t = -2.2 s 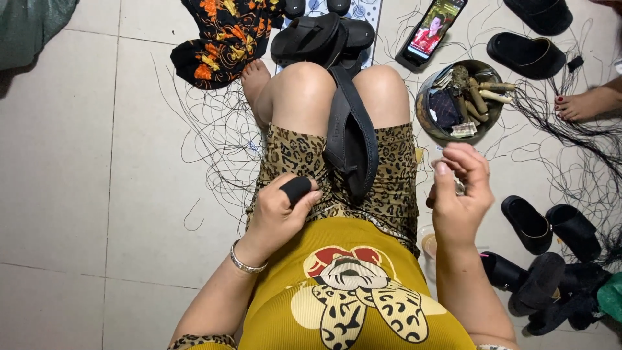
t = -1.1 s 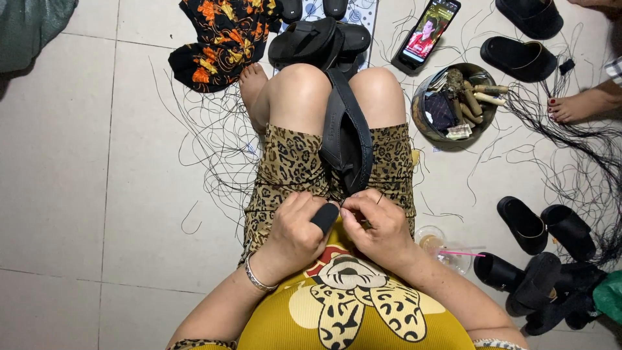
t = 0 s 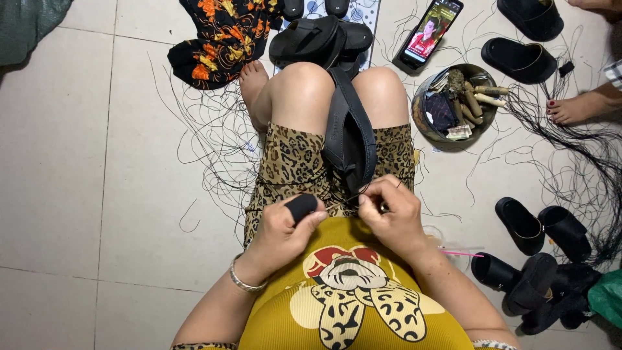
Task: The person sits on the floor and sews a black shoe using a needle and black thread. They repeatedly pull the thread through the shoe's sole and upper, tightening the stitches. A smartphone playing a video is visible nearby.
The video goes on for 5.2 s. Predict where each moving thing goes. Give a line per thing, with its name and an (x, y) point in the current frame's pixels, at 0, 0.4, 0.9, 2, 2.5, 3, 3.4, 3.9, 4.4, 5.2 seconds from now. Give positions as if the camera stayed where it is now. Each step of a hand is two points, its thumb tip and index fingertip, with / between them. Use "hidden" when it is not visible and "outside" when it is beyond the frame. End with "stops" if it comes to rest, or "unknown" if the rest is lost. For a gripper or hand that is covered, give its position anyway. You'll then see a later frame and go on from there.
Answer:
wooden-handled sewing awl: (385, 202) (390, 201) (387, 204) (396, 192) (374, 209) (373, 210) (375, 212) (377, 226) (423, 195) (443, 193)
black sewing thread: (342, 201) (272, 180) (338, 199) (247, 183) (336, 199) (337, 207) (320, 200) (318, 208) (320, 179) (181, 179)
left hand: (321, 213)/(323, 216) (176, 176)/(174, 178) (310, 196)/(304, 186) (147, 173)/(127, 168) (327, 203)/(325, 206) (322, 212)/(319, 221) (291, 194)/(277, 213) (284, 194)/(268, 205) (245, 186)/(243, 178) (141, 179)/(141, 180)
right hand: (365, 195)/(366, 197) (370, 196)/(372, 197) (359, 201)/(361, 202) (371, 190)/(372, 190) (349, 208)/(350, 209) (347, 204)/(344, 175) (346, 206)/(342, 191) (350, 222)/(345, 226) (441, 159)/(432, 161) (474, 148)/(468, 153)

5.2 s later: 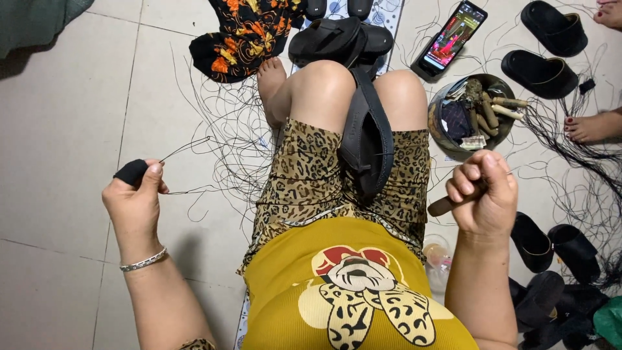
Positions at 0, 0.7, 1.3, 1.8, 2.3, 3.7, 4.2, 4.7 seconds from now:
wooden-handled sewing awl: (455, 199) (503, 204) (545, 208) (477, 217) (408, 227) hidden (419, 207) (478, 218)
black sewing thread: (199, 167) (171, 188) (147, 206) hidden hidden hidden (384, 128) (359, 150)
left hand: (158, 166)/(158, 167) (347, 192)/(335, 187) unknown

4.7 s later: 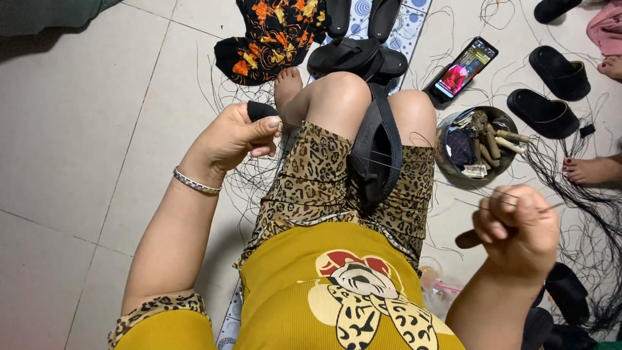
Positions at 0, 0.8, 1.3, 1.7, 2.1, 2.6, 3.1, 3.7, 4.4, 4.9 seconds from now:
wooden-handled sewing awl: (481, 234) (551, 239) (540, 237) (436, 231) (427, 232) (431, 231) (560, 232) (525, 249) (384, 188) (422, 185)
black sewing thread: (374, 157) (468, 209) (476, 199) (405, 181) (405, 198) (406, 192) (377, 152) (226, 81) (338, 154) (342, 120)
left hand: (276, 122)/(267, 133) (221, 156)/(216, 148) (273, 168)/(265, 181) (360, 167)/(367, 168) (395, 198)/(395, 193) (380, 183)/(379, 186) (212, 63)/(216, 76) (157, 38)/(160, 58) (323, 167)/(327, 165) (274, 110)/(271, 121)
right hand: (523, 201)/(508, 212) outside (621, 197)/(603, 202) (452, 189)/(441, 188) (427, 196)/(416, 197) (441, 191)/(431, 192) (618, 205)/(617, 209) (556, 219)/(561, 214) (355, 183)/(349, 135) (430, 123)/(415, 131)

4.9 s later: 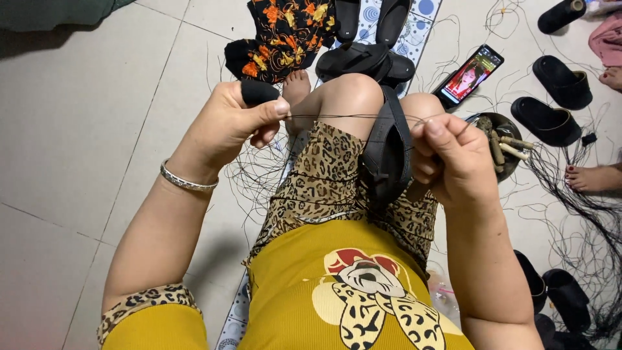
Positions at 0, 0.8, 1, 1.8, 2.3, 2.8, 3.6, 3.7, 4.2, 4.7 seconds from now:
wooden-handled sewing awl: (426, 183) (459, 205) (461, 214) (469, 224) (474, 230) (448, 218) (411, 193) (429, 194) (444, 191) hidden
black sewing thread: (350, 117) (383, 153) (379, 160) (383, 182) (234, 130) (199, 180) (334, 140) (345, 126) (350, 114) (321, 168)
left hand: (284, 105)/(281, 115) (298, 151)/(297, 156) (288, 150)/(284, 155) (368, 207)/(371, 170) (70, 98)/(86, 110) unknown
right hand: (435, 122)/(420, 130) (483, 156)/(473, 162) (488, 163)/(479, 173) (389, 206)/(388, 210) (494, 185)/(486, 177) (453, 181)/(445, 174) (410, 148)/(396, 148) (445, 140)/(431, 139) (477, 135)/(460, 141) (341, 185)/(333, 173)

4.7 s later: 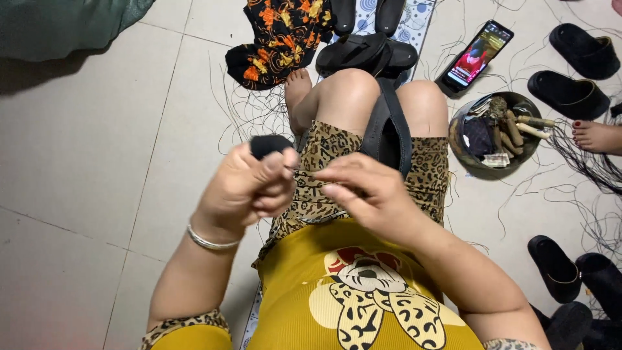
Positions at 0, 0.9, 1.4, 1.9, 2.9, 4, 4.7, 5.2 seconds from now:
black flip-flop: (388, 134) (388, 134) (388, 134) (388, 134) (388, 134) (386, 175) (386, 174) (392, 165)
wooden-handled sewing awl: hidden hidden hidden (448, 221) (444, 213) (435, 239) (428, 230) (408, 210)
black sewing thread: (306, 175) (284, 167) (230, 168) (178, 170) (170, 205) (228, 164) (228, 164) (235, 163)
left hand: (277, 148)/(284, 167) (210, 118)/(222, 136) (324, 199)/(309, 207) (75, 181)/(59, 160) (52, 197)/(51, 199) (396, 247)/(401, 178) (403, 242)/(400, 180) (390, 214)/(380, 208)
right hand: (330, 189)/(320, 178) (339, 199)/(336, 202) (385, 173)/(379, 141) (434, 198)/(430, 205) (440, 180)/(445, 163) (434, 242)/(422, 219) (438, 248)/(415, 220) (413, 212)/(418, 210)

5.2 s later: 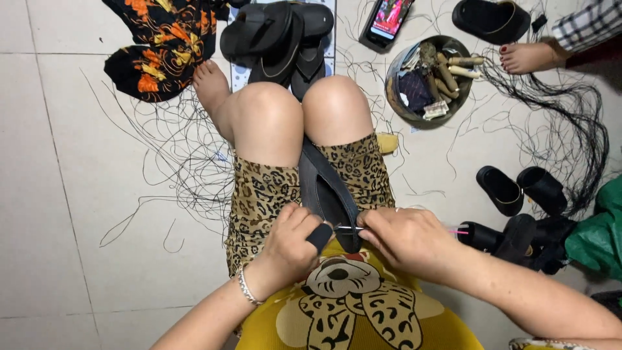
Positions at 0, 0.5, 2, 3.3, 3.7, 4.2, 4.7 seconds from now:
wooden-handled sewing awl: (358, 228) (354, 228) (395, 230) (396, 249) (390, 241) (384, 232) (378, 223)
black sewing thread: (151, 200) (150, 196) (148, 202) (150, 202) (159, 213) (174, 227) (284, 213)
left hand: (340, 237)/(328, 234) (335, 238)/(344, 227) (338, 223)/(336, 195) (319, 223)/(314, 188) (307, 243)/(313, 217) (261, 220)/(287, 224) (231, 180)/(248, 201)
right hand: (363, 230)/(369, 225) (366, 235)/(360, 212) (369, 232)/(366, 235) (369, 254)/(358, 253) (418, 190)/(420, 189) (420, 203)/(415, 193) (389, 190)/(393, 221)

